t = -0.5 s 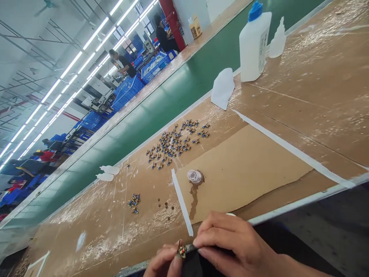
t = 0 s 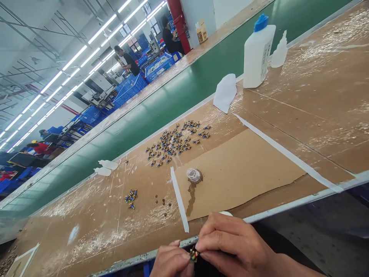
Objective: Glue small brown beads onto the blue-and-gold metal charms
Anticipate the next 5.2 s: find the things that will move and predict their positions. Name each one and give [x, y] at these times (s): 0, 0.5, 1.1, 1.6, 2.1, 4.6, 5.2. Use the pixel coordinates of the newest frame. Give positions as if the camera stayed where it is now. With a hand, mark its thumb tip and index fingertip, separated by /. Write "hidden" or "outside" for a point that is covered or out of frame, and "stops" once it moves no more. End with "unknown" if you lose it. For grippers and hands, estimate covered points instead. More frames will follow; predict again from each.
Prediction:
blue-and-gold metal charm: [194, 255] [167, 221] [150, 163] stops
right hand: [205, 250]/[198, 254] [221, 215]/[211, 214] [224, 191]/[218, 185] [226, 194]/[219, 186] [228, 190]/[219, 186] [222, 196]/[219, 186] [220, 197]/[216, 190]

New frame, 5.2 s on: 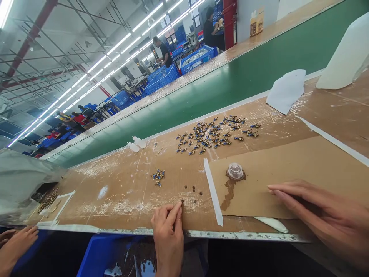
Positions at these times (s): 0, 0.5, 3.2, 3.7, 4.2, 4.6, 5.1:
blue-and-gold metal charm: hidden hidden hidden hidden [152, 184] [149, 185] [188, 187]
left hand: [180, 212]/[182, 202] [83, 201]/[91, 199] [157, 182]/[154, 175] [147, 180]/[152, 176] [150, 182]/[149, 181] [150, 190]/[149, 185] [190, 189]/[181, 184]

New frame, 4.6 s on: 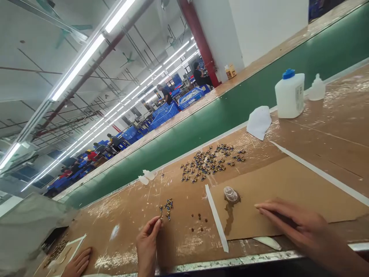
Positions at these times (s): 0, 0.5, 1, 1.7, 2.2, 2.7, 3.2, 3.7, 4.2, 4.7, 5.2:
blue-and-gold metal charm: [161, 216] [194, 214] [224, 188] [232, 186] [233, 186] [196, 202] [189, 232] [192, 229] stops
left hand: [162, 221]/[161, 217] [195, 215]/[188, 211] [225, 191]/[221, 189] [233, 186]/[229, 186] [233, 185]/[231, 188] [197, 201]/[187, 199] [190, 232]/[185, 232] [190, 231]/[189, 230] stops
right hand: [266, 215]/[258, 209] [270, 210]/[258, 207] [274, 207]/[263, 203] [279, 204]/[267, 201] [278, 205]/[267, 202] [279, 208]/[269, 202] [273, 206]/[264, 205] stops

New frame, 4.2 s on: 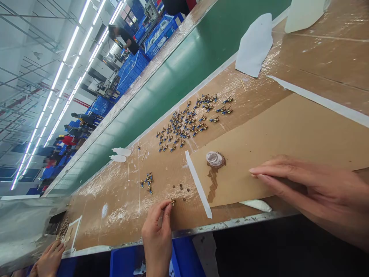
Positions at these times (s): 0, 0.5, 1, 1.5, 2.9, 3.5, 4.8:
blue-and-gold metal charm: [173, 202] [173, 202] [174, 201] [173, 201] [181, 207] stops
left hand: [170, 207]/[171, 203] [170, 207]/[171, 203] [170, 206]/[171, 202] [171, 206]/[173, 202] [178, 211]/[182, 208] [178, 211]/[184, 208] [179, 209]/[185, 207]
right hand: [265, 176]/[252, 173] [267, 174]/[254, 173] [268, 176]/[254, 173] [267, 177]/[255, 172] [193, 213]/[185, 208] stops

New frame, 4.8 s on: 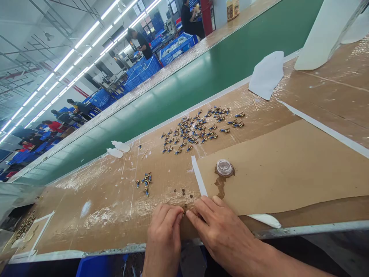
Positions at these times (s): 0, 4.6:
blue-and-gold metal charm: [184, 212] outside
small brown bead: [185, 211] outside
right hand: [195, 222]/[188, 215] outside

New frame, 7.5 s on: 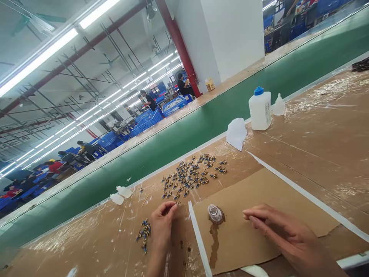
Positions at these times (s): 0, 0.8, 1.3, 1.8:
blue-and-gold metal charm: [178, 203] [180, 207] stops
left hand: [177, 204]/[176, 204] [178, 208]/[179, 207] [151, 226]/[153, 227] [147, 245]/[147, 242]
right hand: [252, 219]/[245, 215] [251, 225]/[244, 218] [253, 225]/[248, 218] [251, 227]/[246, 220]

